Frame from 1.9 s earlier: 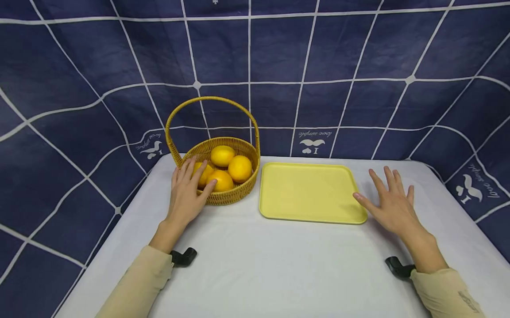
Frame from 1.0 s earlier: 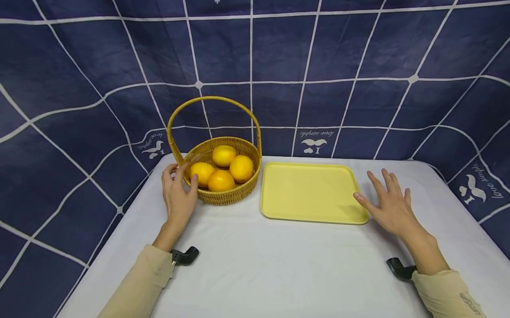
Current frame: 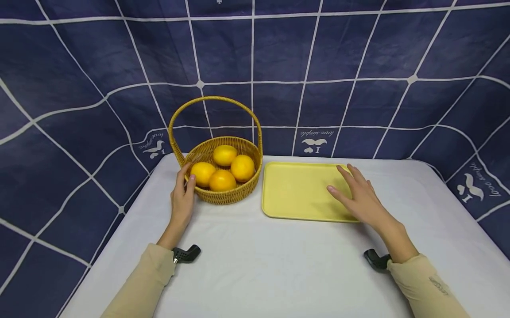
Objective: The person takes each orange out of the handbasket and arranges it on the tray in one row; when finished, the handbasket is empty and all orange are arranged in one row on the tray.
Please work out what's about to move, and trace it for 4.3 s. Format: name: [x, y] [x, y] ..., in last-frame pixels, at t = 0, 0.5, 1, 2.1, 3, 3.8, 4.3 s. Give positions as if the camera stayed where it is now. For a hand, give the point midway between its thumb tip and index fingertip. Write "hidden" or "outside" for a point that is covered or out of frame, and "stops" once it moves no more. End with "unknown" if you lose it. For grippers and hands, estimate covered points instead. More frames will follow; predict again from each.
orange: [222, 181] [222, 181] [222, 181] [218, 181] [241, 165] [276, 170] [272, 173]
right hand: [333, 177] [295, 167] [251, 163] [208, 179] [235, 157] [275, 161] [273, 165]

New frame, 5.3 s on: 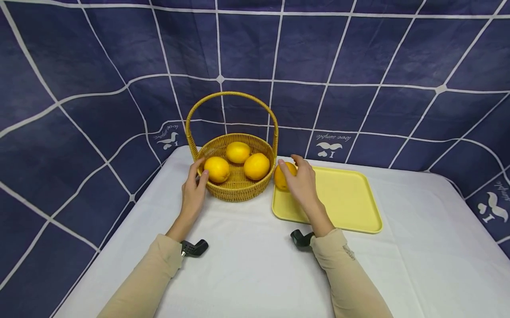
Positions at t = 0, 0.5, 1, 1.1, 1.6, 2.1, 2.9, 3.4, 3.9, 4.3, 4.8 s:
orange: [257, 166] [257, 166] [254, 165] [253, 165] [253, 164] [251, 166] [263, 159] [303, 161] [310, 177] stops
right hand: [284, 158] [269, 156] [247, 157] [244, 159] [244, 162] [242, 165] [256, 155] [299, 157] [308, 174] [307, 168] [304, 160]

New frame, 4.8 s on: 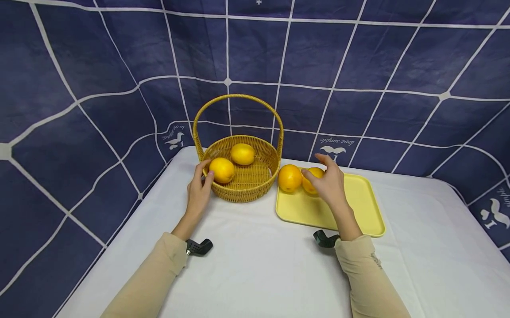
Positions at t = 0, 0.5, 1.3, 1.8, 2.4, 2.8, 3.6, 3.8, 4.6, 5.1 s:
orange: [222, 170] [222, 170] [222, 170] [222, 170] [220, 168] [221, 168] [249, 160] [259, 160] [322, 166] [343, 170]
right hand: [309, 163] [292, 163] [240, 158] [222, 163] [215, 166] [215, 166] [242, 158] [253, 158] [321, 162] [344, 166]

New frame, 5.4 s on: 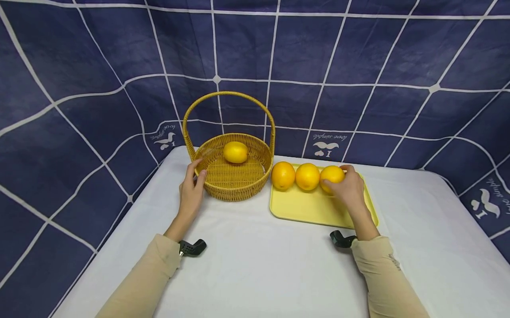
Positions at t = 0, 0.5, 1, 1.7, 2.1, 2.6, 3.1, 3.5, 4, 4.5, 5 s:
right hand: [334, 173] [335, 170] [336, 172] [335, 172] [336, 173] [334, 164] [308, 159] [270, 161] [242, 147] [231, 138] [228, 145]

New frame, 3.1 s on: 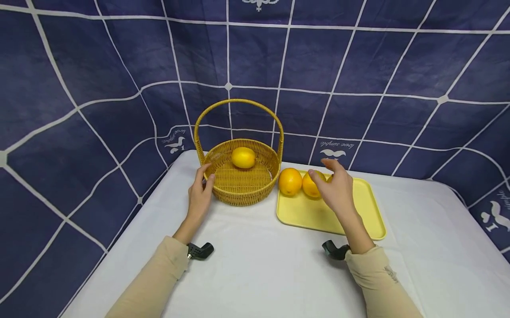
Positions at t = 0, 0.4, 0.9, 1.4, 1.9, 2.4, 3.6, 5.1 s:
orange: [243, 158] [243, 158] [243, 158] [243, 158] [242, 158] [238, 159] [246, 156] [321, 175]
right hand: [315, 166] [278, 167] [251, 152] [241, 143] [237, 150] [234, 155] [236, 151] [318, 168]

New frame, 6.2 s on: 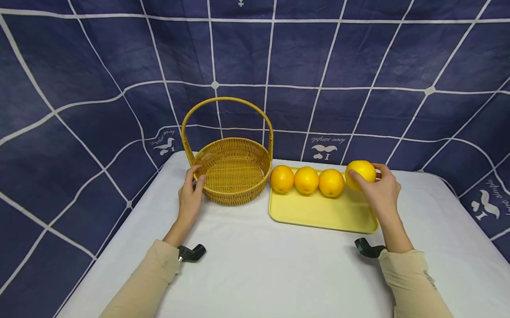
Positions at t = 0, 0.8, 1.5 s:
orange: [360, 175] [357, 186] [358, 185]
right hand: [364, 168] [362, 180] [372, 181]

